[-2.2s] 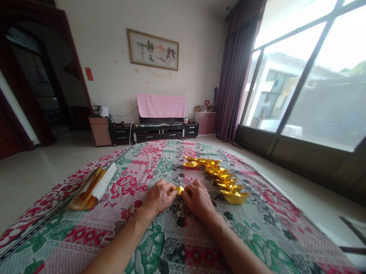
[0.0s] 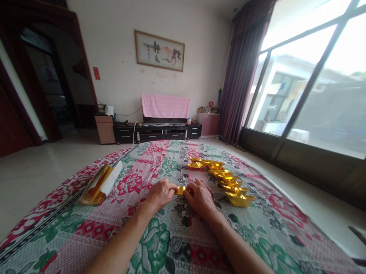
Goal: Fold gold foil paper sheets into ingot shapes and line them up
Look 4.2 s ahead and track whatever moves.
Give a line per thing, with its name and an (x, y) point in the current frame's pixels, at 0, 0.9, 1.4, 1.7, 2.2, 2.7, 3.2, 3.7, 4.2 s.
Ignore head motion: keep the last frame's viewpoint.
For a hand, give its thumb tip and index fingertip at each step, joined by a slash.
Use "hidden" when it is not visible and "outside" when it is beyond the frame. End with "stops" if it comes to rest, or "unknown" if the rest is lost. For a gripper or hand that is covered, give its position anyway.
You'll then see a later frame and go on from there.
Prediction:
left hand: (173, 189)/(178, 190) (176, 189)/(176, 186) (176, 189)/(176, 189) (173, 188)/(174, 189) (171, 194)/(175, 196) (176, 192)/(174, 198) (179, 193)/(179, 197) stops
right hand: (186, 190)/(187, 192) (191, 190)/(190, 190) (191, 190)/(190, 191) (192, 189)/(191, 190) (194, 196)/(191, 197) (190, 193)/(190, 199) (187, 193)/(185, 197) (187, 194)/(182, 193) (192, 196)/(192, 195)

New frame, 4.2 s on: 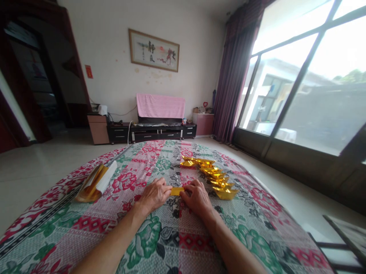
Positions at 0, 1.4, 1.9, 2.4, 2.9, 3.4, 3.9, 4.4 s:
folded gold foil paper: (177, 191) (173, 191) (174, 191) (178, 182) (178, 180) (179, 182) (179, 184) (180, 185)
left hand: (169, 190)/(171, 192) (154, 184)/(157, 188) (169, 190)/(170, 189) (171, 184)/(172, 186) (173, 184)/(173, 184) (173, 183)/(172, 183) (172, 185)/(174, 182) (173, 186)/(175, 184)
right hand: (183, 192)/(183, 191) (183, 187)/(186, 189) (184, 187)/(185, 187) (187, 178)/(187, 173) (188, 180)/(187, 174) (188, 179)/(184, 176) (189, 178)/(184, 180) (188, 179)/(183, 182)

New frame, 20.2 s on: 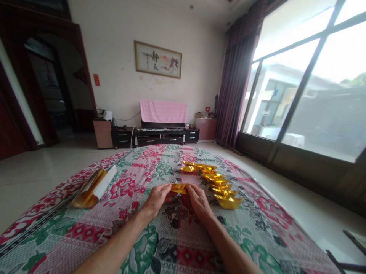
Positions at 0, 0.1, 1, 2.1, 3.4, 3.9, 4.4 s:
folded gold foil paper: (178, 188) (178, 188) (178, 203) (181, 187) (179, 189) (179, 191) (178, 192)
left hand: (173, 184)/(176, 185) (172, 184)/(175, 183) (174, 185)/(178, 183) (176, 186)/(179, 184) (172, 185)/(175, 183) (172, 190)/(174, 187) (171, 191)/(174, 189)
right hand: (188, 185)/(182, 186) (188, 185)/(182, 185) (176, 193)/(173, 195) (187, 184)/(188, 178) (186, 189)/(182, 187) (184, 189)/(178, 189) (183, 191)/(177, 189)

